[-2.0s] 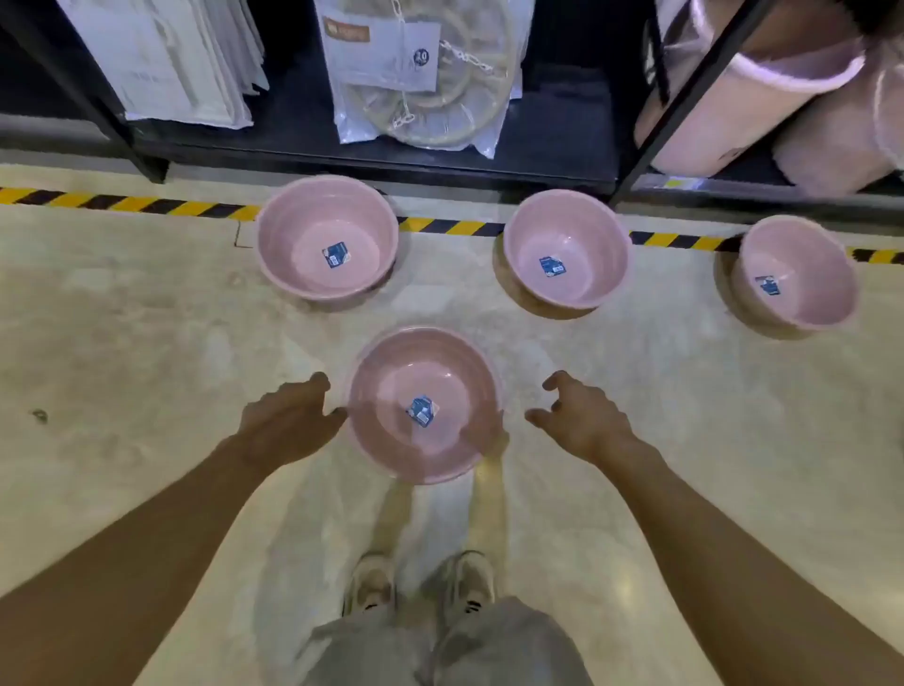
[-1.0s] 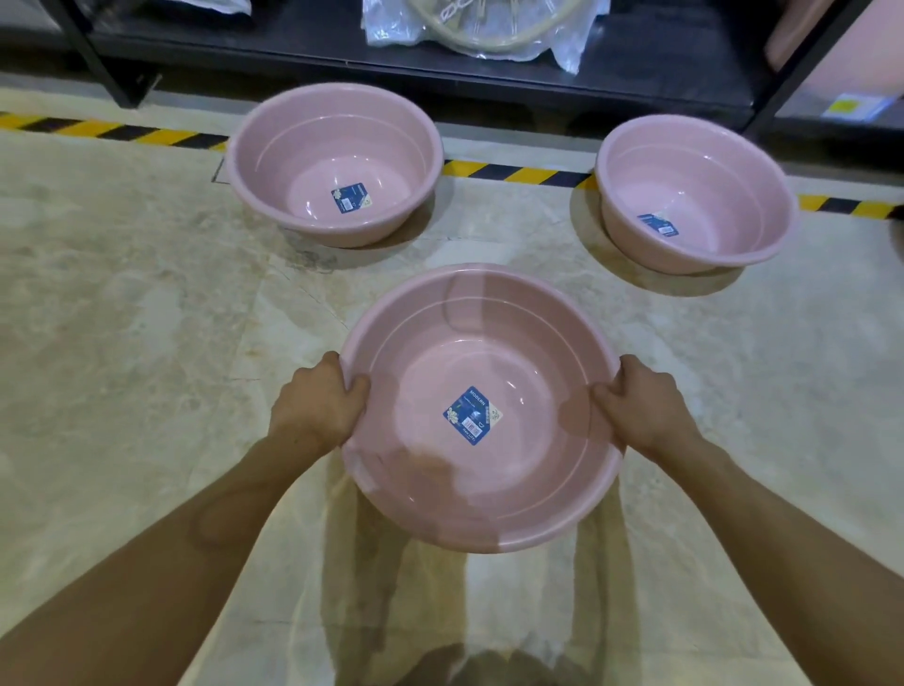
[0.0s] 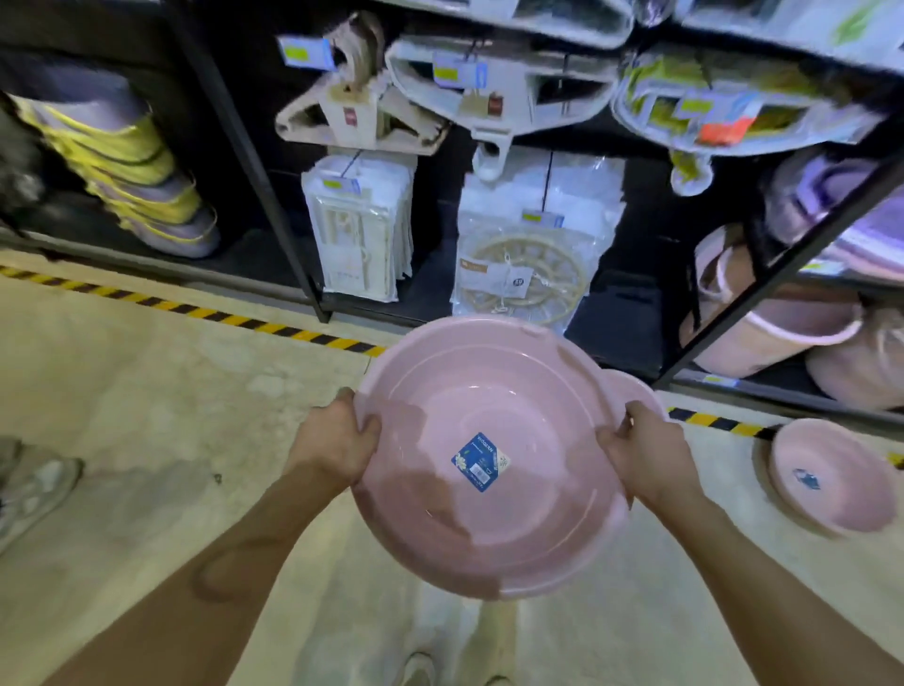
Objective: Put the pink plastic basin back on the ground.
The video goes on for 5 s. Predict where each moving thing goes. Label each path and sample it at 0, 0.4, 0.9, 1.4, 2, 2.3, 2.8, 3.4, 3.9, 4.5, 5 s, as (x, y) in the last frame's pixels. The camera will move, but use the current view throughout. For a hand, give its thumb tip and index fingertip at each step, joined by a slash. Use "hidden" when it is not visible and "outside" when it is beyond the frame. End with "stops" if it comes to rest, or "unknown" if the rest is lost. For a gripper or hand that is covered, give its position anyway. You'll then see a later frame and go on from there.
pink plastic basin: (490, 455) (449, 365) (402, 283) (416, 320) (430, 371) (433, 382) (428, 388) (427, 387) (432, 372) (508, 287) (720, 216)
left hand: (372, 410)/(352, 413) (317, 333)/(292, 337) (315, 250)/(302, 250) (356, 293)/(345, 294) (386, 351)/(376, 354) (389, 361)/(380, 364) (388, 367)/(377, 368) (387, 377)/(377, 379) (387, 362)/(380, 362) (440, 255)/(427, 258) (616, 145)/(600, 156)
right hand: (607, 429)/(624, 440) (576, 316)/(593, 320) (492, 270)/(506, 275) (481, 314)/(489, 317) (477, 366)/(484, 370) (479, 375)/(485, 380) (474, 384)/(482, 387) (467, 399)/(478, 397) (477, 384)/(487, 382) (593, 314)/(607, 318) (857, 304)/(903, 294)

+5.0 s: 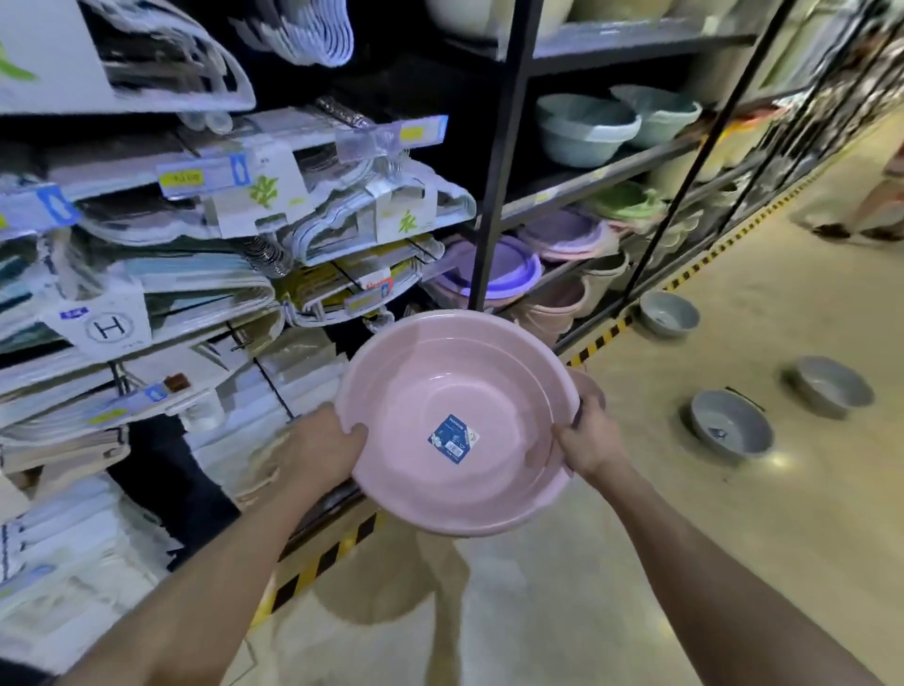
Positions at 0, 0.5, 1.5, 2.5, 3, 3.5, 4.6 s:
pink plastic basin: (458, 421) (515, 376) (468, 431) (455, 485) (457, 488) (477, 478) (696, 307)
left hand: (358, 425)/(353, 439) (428, 377)/(416, 385) (417, 431)/(410, 431) (415, 481)/(410, 483) (418, 481)/(410, 478) (442, 469)/(434, 467) (612, 285)/(598, 291)
right hand: (558, 432)/(567, 408) (606, 394)/(610, 378) (521, 440)/(529, 438) (495, 492)/(505, 490) (498, 492)/(503, 489) (521, 485)/(525, 483) (782, 343)/(784, 348)

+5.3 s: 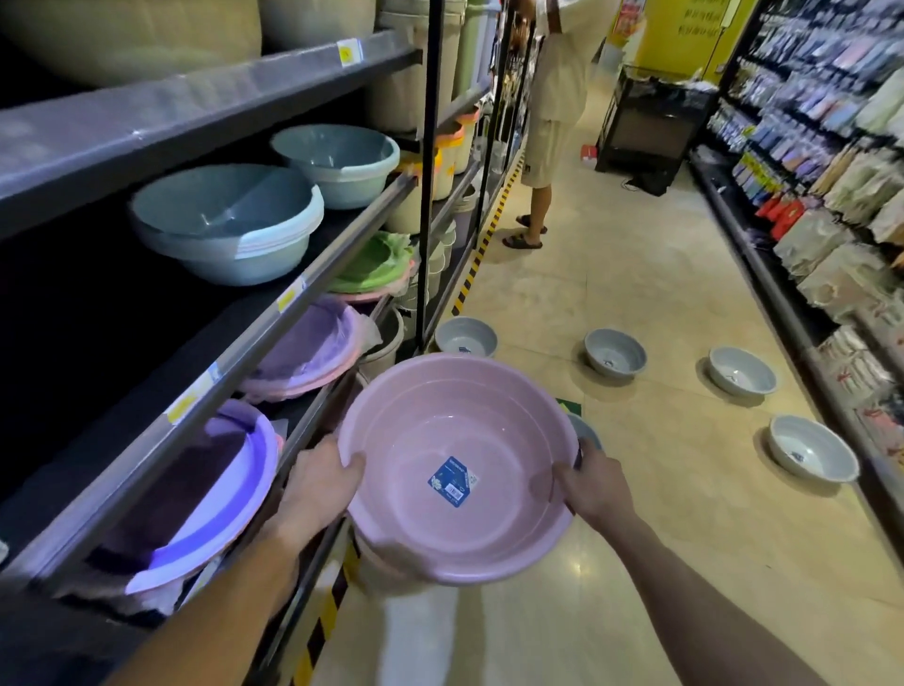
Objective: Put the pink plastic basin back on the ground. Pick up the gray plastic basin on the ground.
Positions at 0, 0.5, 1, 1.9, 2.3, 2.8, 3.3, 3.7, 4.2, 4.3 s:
pink plastic basin: (458, 467) (436, 424) (412, 487) (404, 526) (404, 527) (416, 513) (416, 513) hidden hidden hidden
left hand: (359, 452)/(346, 455) (356, 424)/(345, 433) (357, 494)/(347, 500) (363, 532)/(357, 540) (366, 526)/(355, 531) (406, 483)/(404, 480) (606, 343)/(606, 337) (864, 372)/(854, 366) outside outside
right hand: (561, 465)/(564, 461) (507, 425)/(518, 421) (462, 478)/(472, 478) (450, 515)/(456, 512) (448, 513)/(457, 507) (484, 476)/(493, 475) (699, 377)/(708, 384) outside outside outside

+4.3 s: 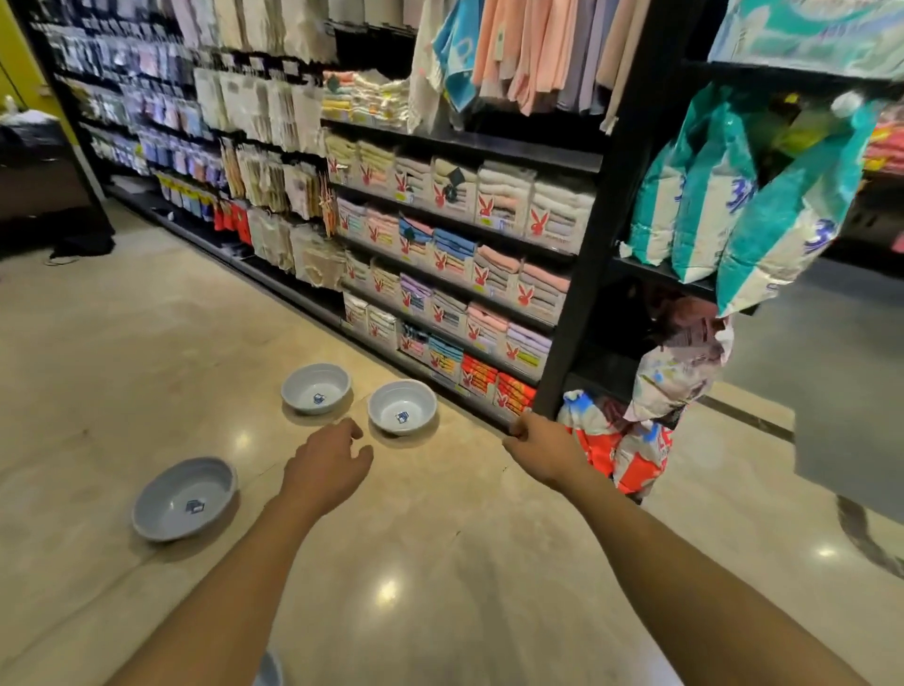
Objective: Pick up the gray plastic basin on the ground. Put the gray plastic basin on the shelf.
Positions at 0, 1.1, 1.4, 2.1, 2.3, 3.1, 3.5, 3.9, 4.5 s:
gray plastic basin: (403, 407) (403, 407) (403, 407) (405, 411) (406, 412) (386, 370) (353, 298) (316, 297) (321, 379)
left hand: (368, 444)/(360, 433) (377, 298)/(371, 298) (372, 308)/(367, 310) (374, 410)/(363, 411) (375, 413)/(366, 416) (349, 371)/(343, 374) (312, 301)/(306, 306) (276, 304)/(267, 310) (290, 389)/(285, 394)
right hand: (502, 439)/(510, 434) (442, 301)/(448, 303) (428, 303)/(433, 305) (429, 400)/(438, 396) (430, 405)/(438, 401) (414, 360)/(420, 355) (383, 286)/(391, 283) (342, 282)/(350, 279) (343, 363)/(345, 359)

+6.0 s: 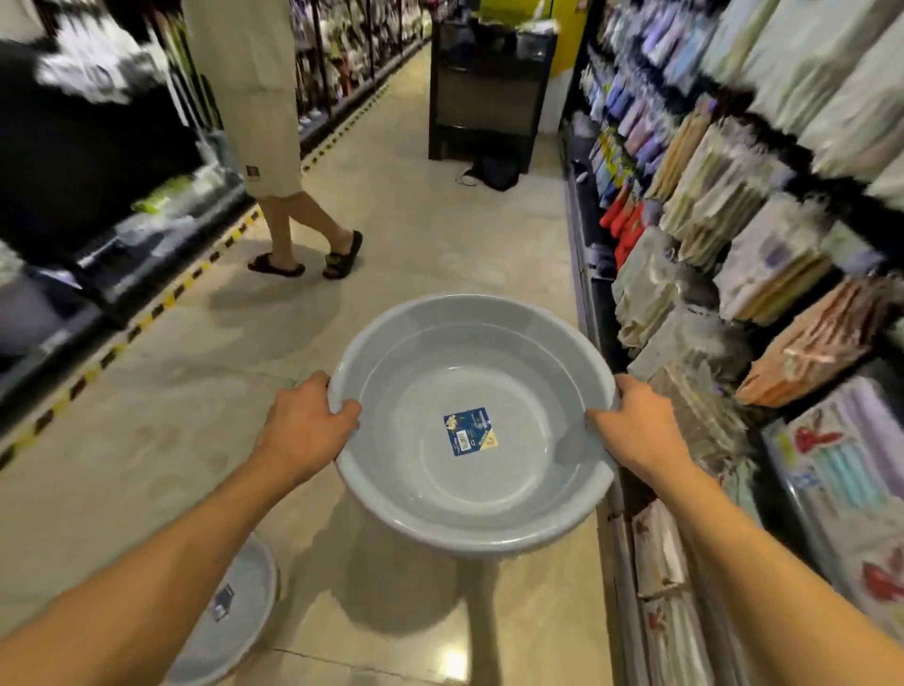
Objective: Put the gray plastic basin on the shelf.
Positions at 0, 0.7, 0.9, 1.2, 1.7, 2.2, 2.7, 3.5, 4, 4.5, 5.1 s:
gray plastic basin: (475, 421) (483, 271) (432, 253) (212, 275) outside outside (125, 552) (214, 600) (213, 602) (40, 614) outside
left hand: (352, 406)/(342, 406) (278, 242)/(259, 250) (222, 247)/(205, 242) outside outside outside (57, 660)/(51, 684) (184, 680)/outside (191, 677)/outside outside unknown
right hand: (593, 412)/(596, 396) (652, 252)/(653, 244) (591, 217)/(593, 206) (379, 206)/(379, 208) (107, 196)/(106, 191) outside (146, 475)/(142, 468) (224, 541)/(217, 530) (222, 543)/(217, 532) (51, 517)/(47, 509) outside

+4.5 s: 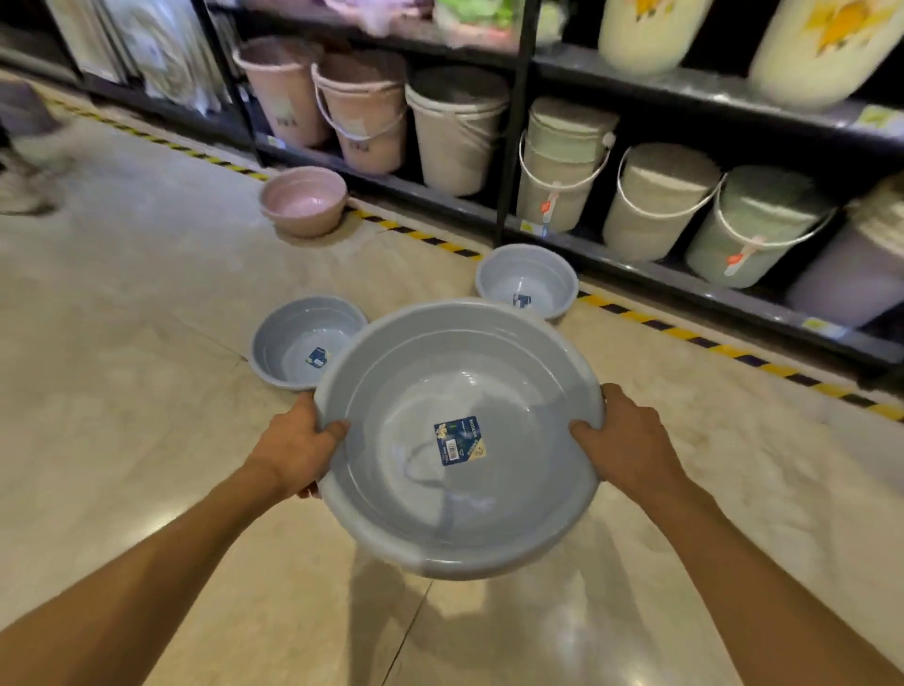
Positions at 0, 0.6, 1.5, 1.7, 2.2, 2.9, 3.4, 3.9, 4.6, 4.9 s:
gray plastic basin: (459, 437) hidden outside outside outside (251, 221) (303, 336) (311, 347) (288, 252) outside

